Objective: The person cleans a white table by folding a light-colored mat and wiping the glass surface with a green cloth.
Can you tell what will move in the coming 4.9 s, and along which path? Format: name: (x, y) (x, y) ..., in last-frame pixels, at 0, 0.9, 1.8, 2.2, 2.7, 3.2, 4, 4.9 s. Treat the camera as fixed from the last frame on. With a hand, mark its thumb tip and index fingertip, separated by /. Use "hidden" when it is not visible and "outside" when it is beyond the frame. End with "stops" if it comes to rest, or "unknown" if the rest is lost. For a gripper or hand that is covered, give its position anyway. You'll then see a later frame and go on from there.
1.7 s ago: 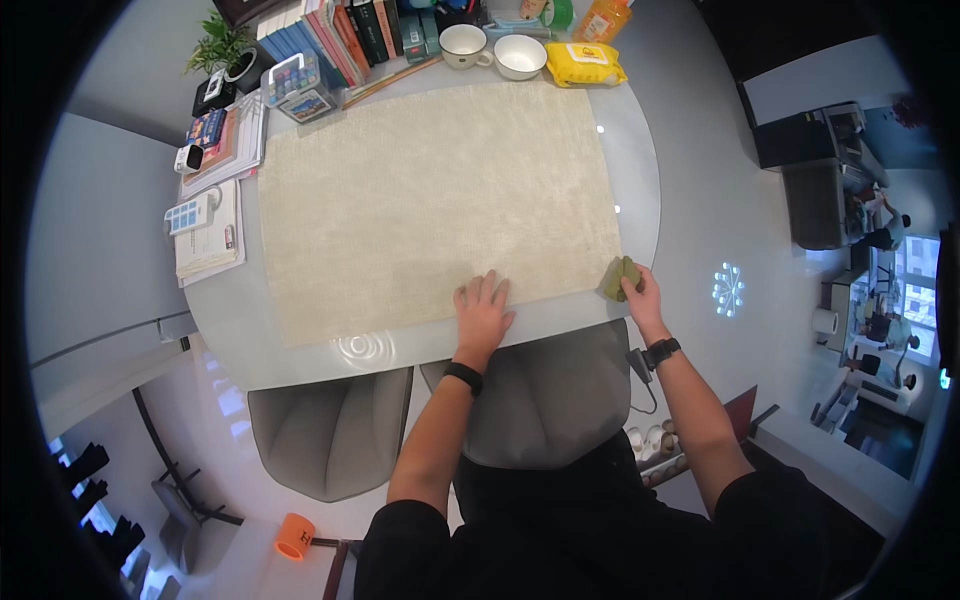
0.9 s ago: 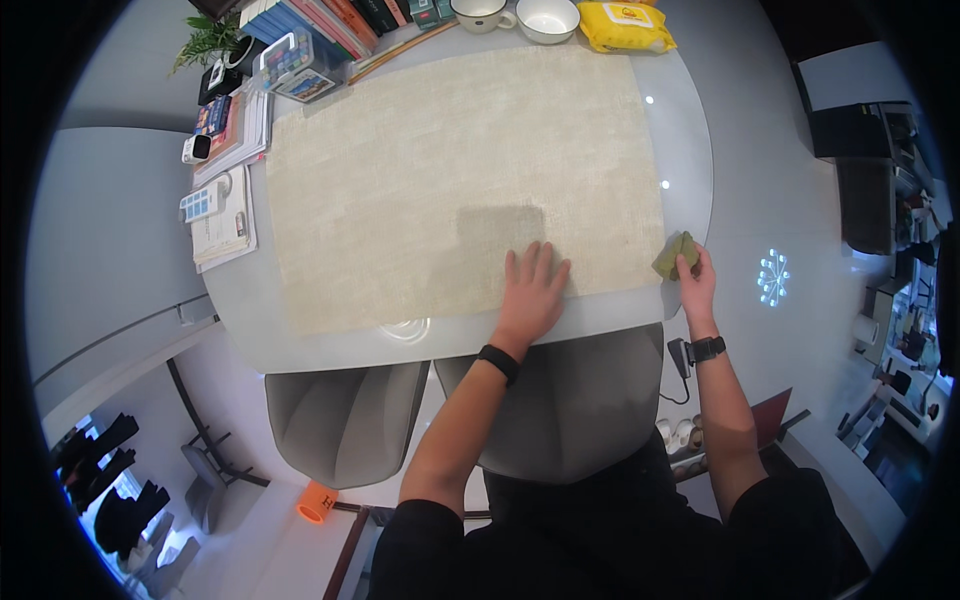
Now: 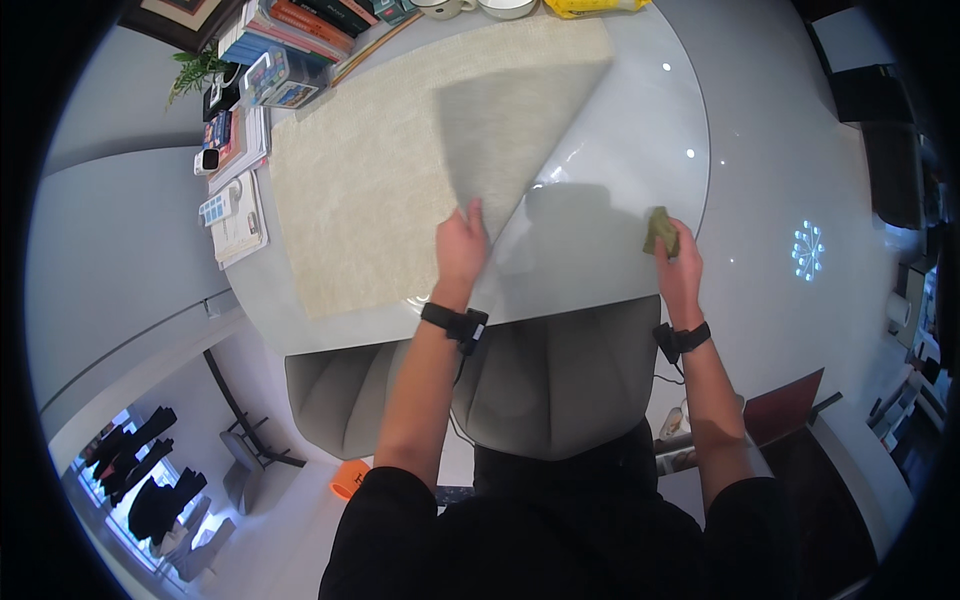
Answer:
cream fabric table mat: (420, 162) (396, 179) (364, 188) (367, 175) stops
green cleaning cloth: (660, 232) (567, 183) (512, 240) (504, 119) (504, 48) (577, 35) (538, 113) (582, 58)
left hand: (479, 201)/(470, 216) (387, 256)/(397, 264) (426, 241)/(412, 211) (431, 239)/(418, 212) unknown
right hand: (666, 238)/(675, 222) (586, 199)/(575, 184) (535, 246)/(518, 237) (523, 132)/(510, 122) (519, 56)/(508, 49) (590, 43)/(582, 35) (557, 127)/(546, 116) (592, 75)/(584, 61)

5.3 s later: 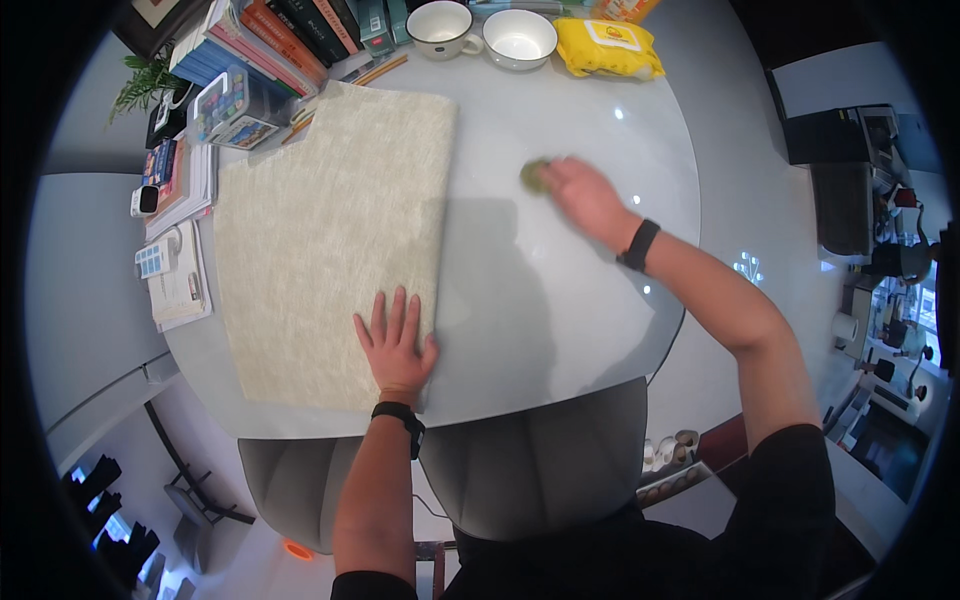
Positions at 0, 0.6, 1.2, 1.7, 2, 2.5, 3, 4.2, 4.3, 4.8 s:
green cleaning cloth: (535, 175) (567, 92) (472, 157) (549, 78) (491, 211) (530, 126) (580, 126) (660, 151) (669, 151) (678, 159)
right hand: (560, 188)/(546, 179) (578, 106)/(575, 99) (495, 169)/(484, 161) (557, 93)/(554, 89) (515, 212)/(500, 202) (549, 137)/(540, 129) (593, 144)/(584, 134) (666, 168)/(660, 153) (671, 170)/(668, 157) (684, 175)/(683, 167)

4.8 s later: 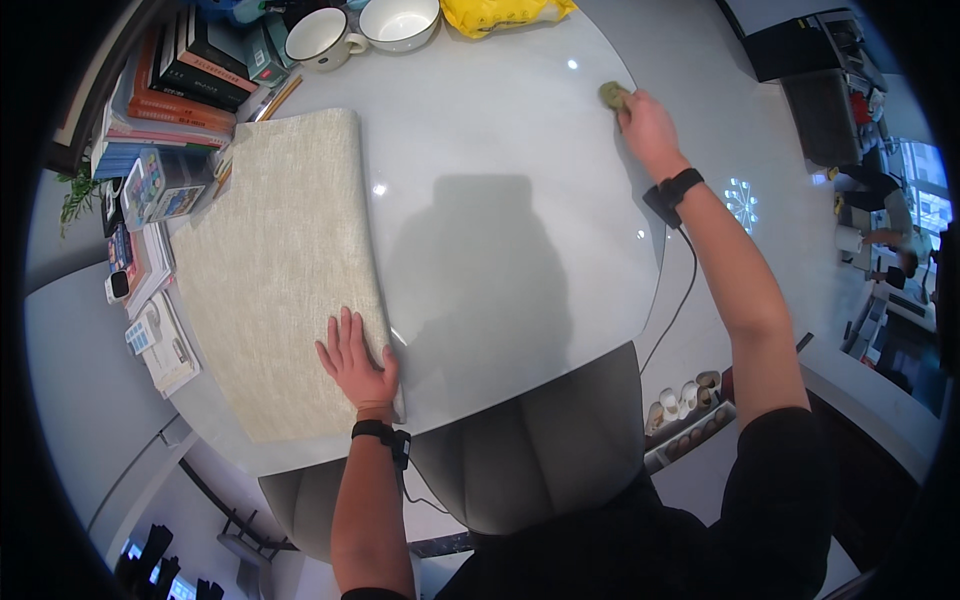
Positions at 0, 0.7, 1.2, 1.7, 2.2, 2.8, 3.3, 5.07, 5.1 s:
green cleaning cloth: (614, 96) (636, 93) (492, 271) (474, 269) (477, 81) (490, 295) (425, 312) (492, 384) (506, 383)
right hand: (624, 112)/(622, 103) (635, 105)/(633, 95) (517, 278)/(501, 272) (499, 278)/(483, 268) (482, 105)/(469, 96) (505, 287)/(494, 290) (451, 322)/(433, 306) (520, 382)/(493, 371) (529, 388)/(502, 378)

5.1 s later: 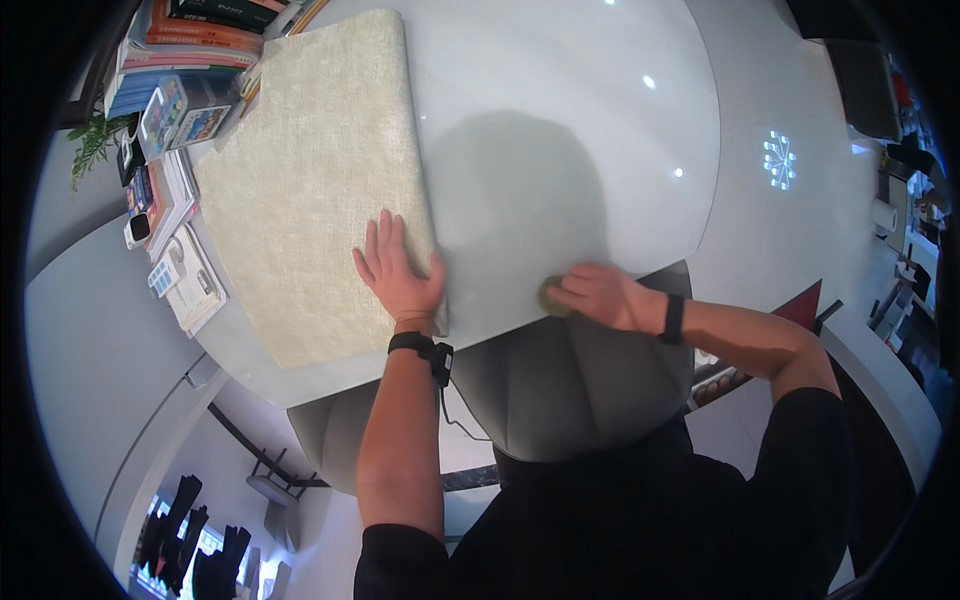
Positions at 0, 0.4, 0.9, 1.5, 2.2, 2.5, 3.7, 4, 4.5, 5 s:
green cleaning cloth: (555, 295) (691, 96) (691, 147) (658, 131) (684, 131) (599, 190) (704, 155) (693, 188) (695, 196) (696, 186)
right hand: (579, 302)/(552, 290) (689, 115)/(687, 90) (692, 168)/(688, 142) (660, 153)/(656, 136) (690, 150)/(689, 133) (624, 200)/(613, 182) (705, 174)/(706, 152) (697, 202)/(700, 178) (696, 208)/(702, 188) (694, 194)/(700, 176)

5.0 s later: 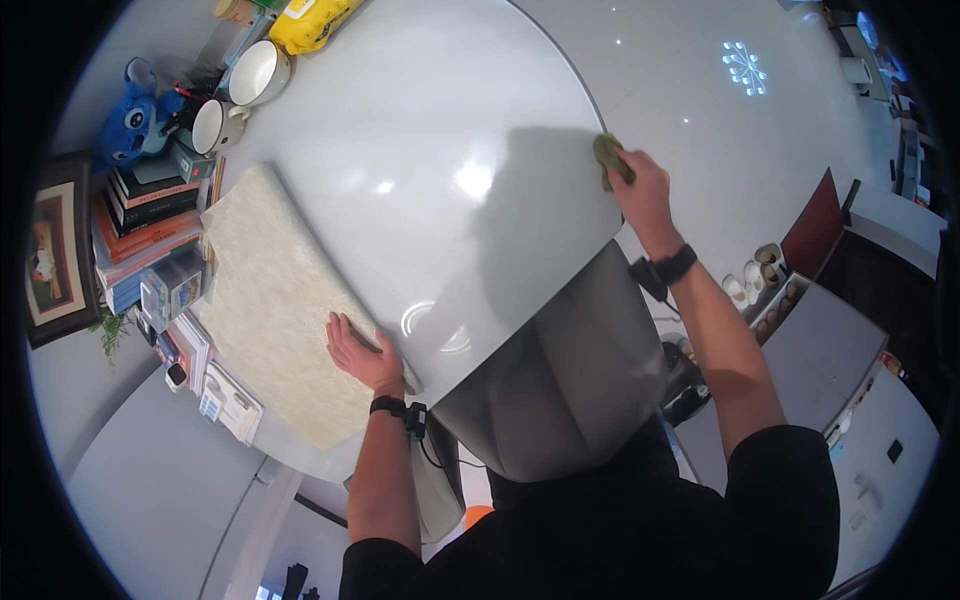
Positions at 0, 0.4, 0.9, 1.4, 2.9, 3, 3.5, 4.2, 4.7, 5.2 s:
cream fabric table mat: (288, 307) (288, 307) (288, 307) (295, 312) (286, 358) stops
green cleaning cloth: (609, 156) (590, 103) (592, 115) (505, 339) (358, 306) (390, 363) (276, 253) (267, 224) (291, 272) (373, 361)
left hand: (375, 331)/(341, 316) (376, 328)/(342, 313) (374, 328)/(339, 312) (380, 326)/(348, 312) (334, 392)/(311, 380) (336, 391)/(312, 380) (340, 392)/(318, 379) stops
right hand: (611, 165)/(609, 143) (598, 118)/(599, 102) (595, 125)/(594, 111) (525, 334)/(519, 329) (377, 304)/(365, 303) (400, 353)/(393, 355) (291, 253)/(279, 251) (283, 225)/(272, 222) (302, 267)/(294, 268) (384, 354)/(373, 358)

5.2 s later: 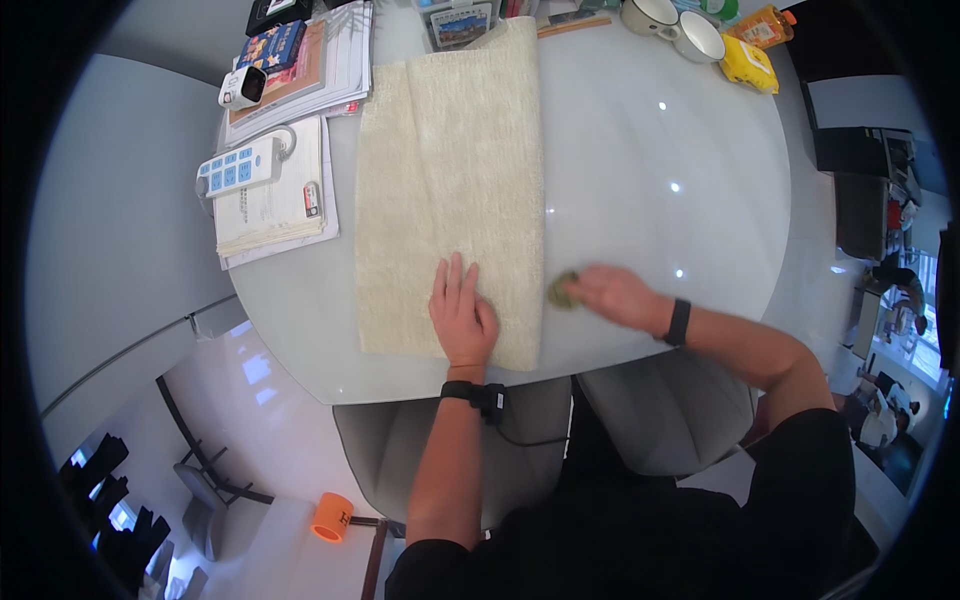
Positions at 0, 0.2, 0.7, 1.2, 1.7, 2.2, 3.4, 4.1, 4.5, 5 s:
green cleaning cloth: (564, 289) (575, 299) (690, 118) (643, 230) (668, 196) (745, 223) (708, 281) (625, 300) (561, 352) (625, 117)
right hand: (588, 291)/(571, 286) (595, 292)/(575, 287) (695, 129)/(695, 118) (665, 236)/(655, 225) (680, 220)/(676, 201) (741, 235)/(745, 227) (716, 298)/(718, 282) (645, 316)/(634, 298) (589, 350)/(577, 334) (624, 105)/(616, 93)

